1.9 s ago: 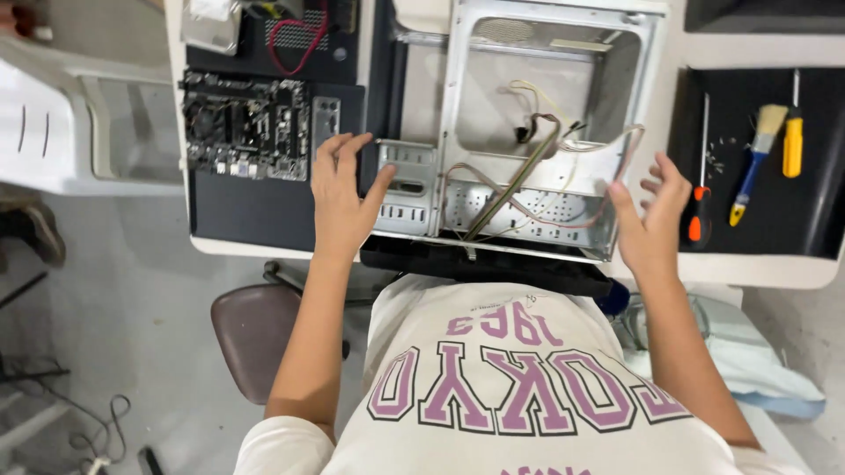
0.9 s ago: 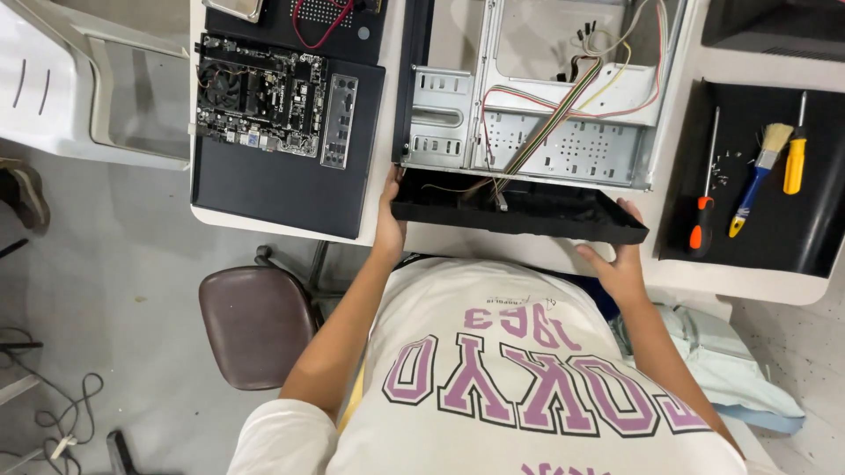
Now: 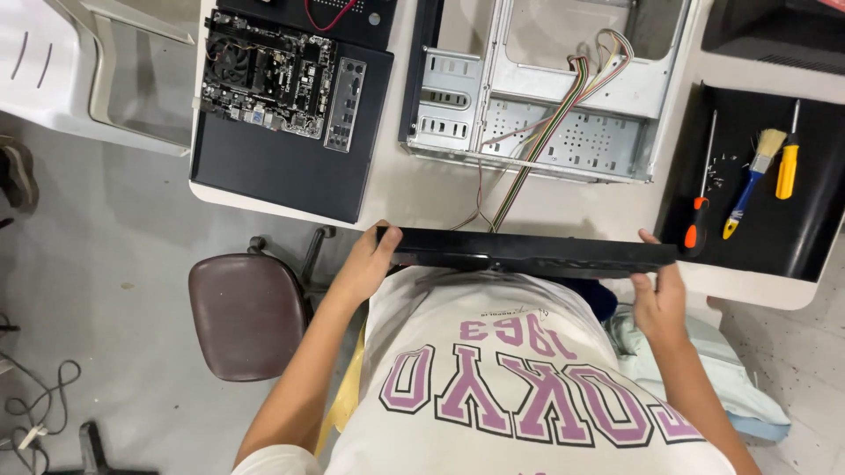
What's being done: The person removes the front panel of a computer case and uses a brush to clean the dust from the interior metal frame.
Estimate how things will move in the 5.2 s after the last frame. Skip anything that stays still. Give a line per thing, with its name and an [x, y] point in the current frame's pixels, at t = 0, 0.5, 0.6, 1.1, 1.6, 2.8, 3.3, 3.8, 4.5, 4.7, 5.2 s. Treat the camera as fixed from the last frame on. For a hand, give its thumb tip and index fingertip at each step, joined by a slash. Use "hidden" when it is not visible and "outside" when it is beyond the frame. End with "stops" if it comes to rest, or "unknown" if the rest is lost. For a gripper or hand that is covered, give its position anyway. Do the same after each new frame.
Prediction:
black front panel with attached wires: [526, 252] [589, 230] [613, 226] [518, 223] [384, 234] [393, 226] [391, 224] [239, 240] [265, 224] [257, 225] [273, 216]
left hand: [394, 219]/[400, 235] [390, 184]/[373, 174] [391, 162]/[349, 196] [394, 169]/[367, 181] [339, 211]/[327, 206] [357, 226]/[343, 215] [350, 227]/[337, 215] [222, 258]/[189, 227] [228, 248]/[190, 212] [226, 250]/[201, 213] [242, 234]/[214, 197]
right hand: [635, 276]/[647, 234] outside/[844, 172] outside/[836, 167] [639, 216]/[660, 174] [434, 311]/[424, 300] [575, 119]/[580, 72] [550, 115]/[581, 103] [588, 103]/[599, 132] [516, 140]/[523, 135] [548, 145]/[576, 143] [574, 79]/[576, 82]

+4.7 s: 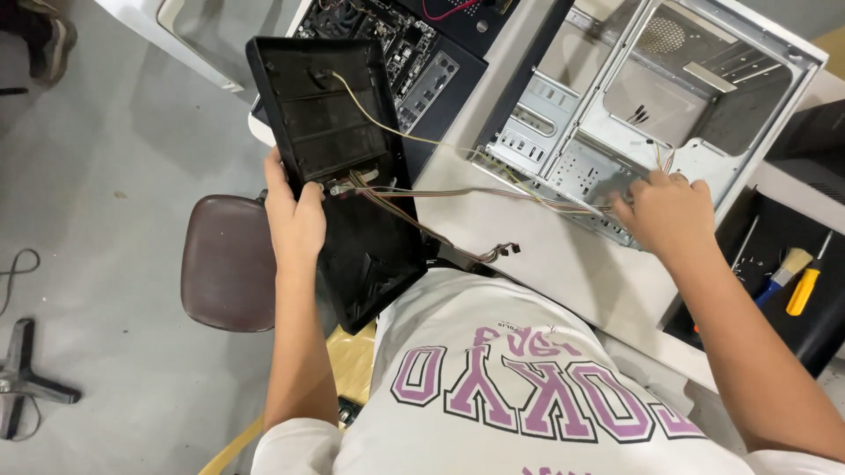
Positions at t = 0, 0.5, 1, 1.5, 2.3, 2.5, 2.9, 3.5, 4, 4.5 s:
black front panel with attached wires: [343, 178] [354, 176] [352, 164] [205, 138] [251, 161] [273, 174] [268, 164] [286, 144] [297, 132] [304, 144]
left hand: [310, 192]/[294, 150] [327, 182]/[308, 138] [327, 168]/[304, 125] [194, 172]/[149, 135] [195, 205]/[152, 165] [234, 210]/[196, 188] [257, 196]/[222, 181] [287, 171]/[261, 167] [274, 141]/[279, 157] [302, 229]/[297, 203]
right hand: [616, 196]/[639, 203] [667, 145]/[667, 148] [685, 195]/[649, 161] [598, 195]/[586, 206] [393, 254]/[386, 196] [412, 229]/[427, 199] [408, 205]/[418, 220] [400, 192]/[412, 205] [402, 191]/[416, 203] [423, 225]/[429, 225]

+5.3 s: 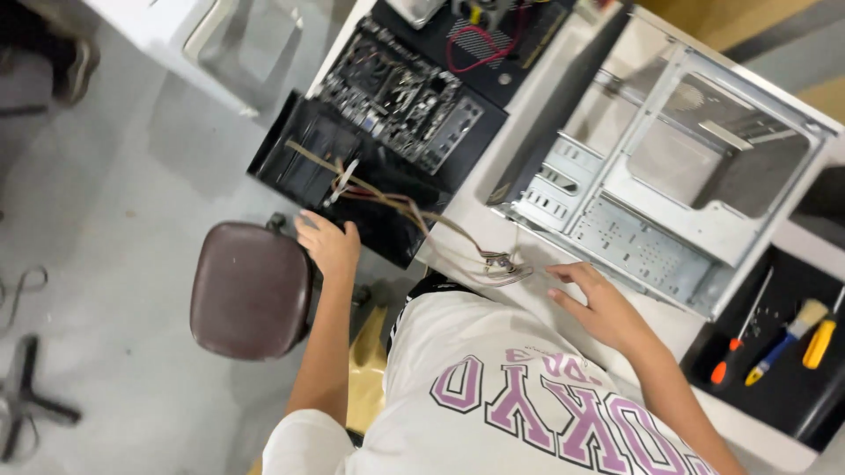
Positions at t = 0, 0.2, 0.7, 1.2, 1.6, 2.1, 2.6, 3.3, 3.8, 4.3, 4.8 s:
silver metal computer case frame: [660, 165] [660, 165] [653, 171] [654, 166] [666, 179] [687, 220] [697, 227] stops
blue and yellow paintbrush: [787, 340] [787, 340] [787, 340] [787, 340] [787, 340] [787, 340] [792, 348] outside [773, 322] [742, 293] [698, 293]
left hand: [345, 229]/[305, 213] [411, 173]/[371, 137] [606, 161]/[582, 113] [621, 185]/[612, 129] [622, 195]/[610, 154] [623, 216]/[617, 179] [618, 212]/[610, 178] [621, 217]/[604, 175] [603, 198]/[598, 165] [558, 187]/[549, 172] [562, 199]/[549, 181]
right hand: [550, 292]/[548, 272] [616, 290]/[610, 276] [760, 294]/[760, 285] [738, 300]/[750, 286] [734, 323]/[748, 309] [731, 356]/[717, 352] [754, 371]/[767, 390] outside [814, 322]/[781, 325] [780, 291]/[760, 300] [691, 304]/[739, 307]

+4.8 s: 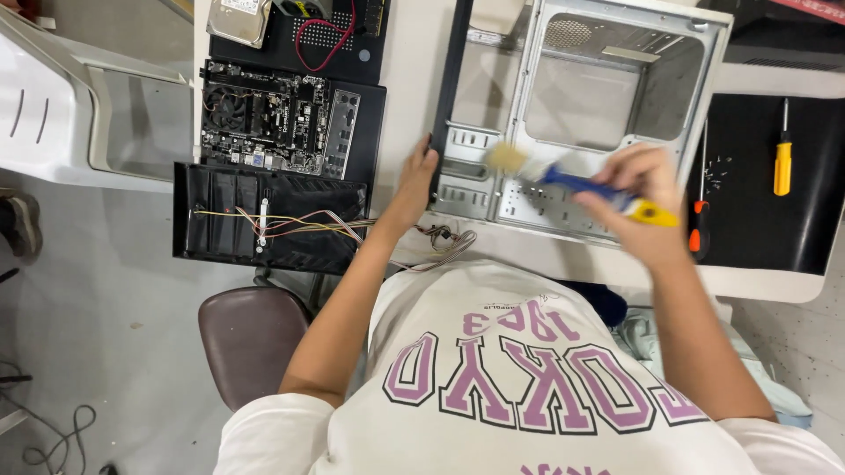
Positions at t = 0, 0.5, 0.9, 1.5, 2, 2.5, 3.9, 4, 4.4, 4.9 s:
blue and yellow paintbrush: [581, 185] [501, 183] [520, 112] [517, 148] [512, 36] outside [643, 5] outside [782, 28] [813, 26]
left hand: [432, 150]/[427, 134] [436, 162]/[434, 141] [451, 156]/[435, 140] [448, 118]/[440, 111] [453, 119]/[440, 110] [449, 124]/[443, 110] [459, 122]/[445, 114] stops
right hand: [581, 198]/[621, 181] [497, 190]/[490, 191] [520, 103]/[511, 110] [504, 155]/[507, 165] [504, 49]/[504, 59] outside [614, 26]/[619, 22] [580, 9]/[575, 9] [806, 10]/[793, 10] [816, 24]/[807, 18]

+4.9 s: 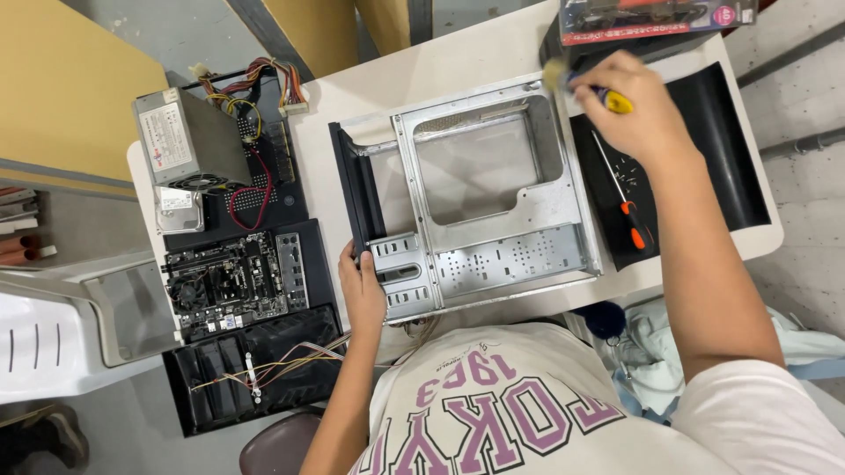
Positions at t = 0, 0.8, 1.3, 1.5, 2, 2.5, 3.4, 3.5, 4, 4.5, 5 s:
blue and yellow paintbrush: [585, 87] [615, 207] [515, 259] [623, 232] [572, 240] [472, 235] [415, 204] [419, 201] [425, 249] [426, 250] [429, 289]
left hand: [362, 254]/[352, 241] [361, 252]/[353, 245] [359, 253]/[352, 246] [363, 256]/[353, 243] [361, 255]/[354, 247] [360, 255]/[354, 247] [356, 253]/[351, 241] [356, 253]/[352, 242] [356, 250]/[353, 244] [344, 252]/[352, 246] [339, 257]/[353, 248]
right hand: [580, 91]/[573, 86] [613, 209]/[608, 203] [515, 264]/[505, 257] [617, 230]/[609, 220] [563, 257]/[563, 249] [468, 241]/[463, 244] [409, 195]/[413, 218] [413, 190]/[414, 207] [407, 241]/[422, 257] [419, 252]/[429, 260] [423, 284]/[429, 298]

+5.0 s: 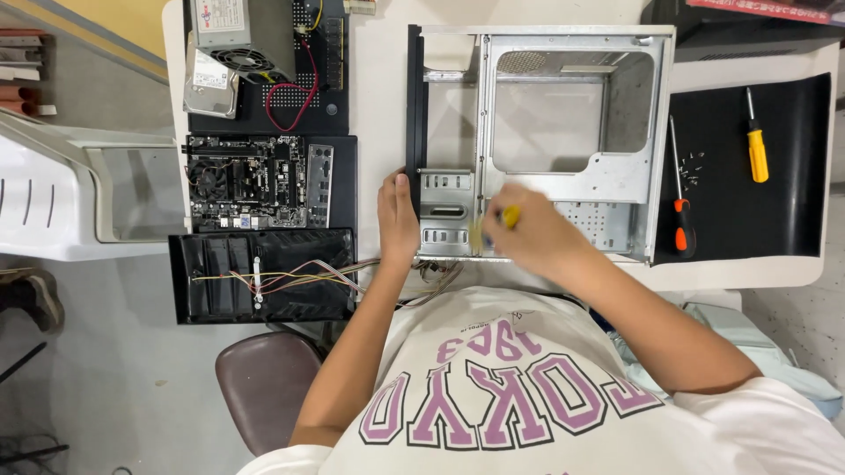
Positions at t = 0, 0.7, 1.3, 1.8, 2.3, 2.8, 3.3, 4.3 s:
blue and yellow paintbrush: [492, 227] [462, 237] [514, 239] [537, 242] [636, 245] [488, 208] [483, 211] [482, 86]
left hand: [395, 173]/[403, 170] [359, 198]/[395, 185] [409, 178]/[425, 174] [403, 179]/[423, 176] [403, 182]/[424, 175] [390, 183]/[417, 178] [388, 180]/[415, 175] [394, 187]/[403, 172]
right hand: [488, 220]/[488, 237] [460, 228]/[459, 241] [513, 227]/[508, 240] [529, 234]/[521, 238] [628, 243]/[633, 250] [476, 200]/[472, 210] [475, 207]/[473, 215] [481, 84]/[471, 87]

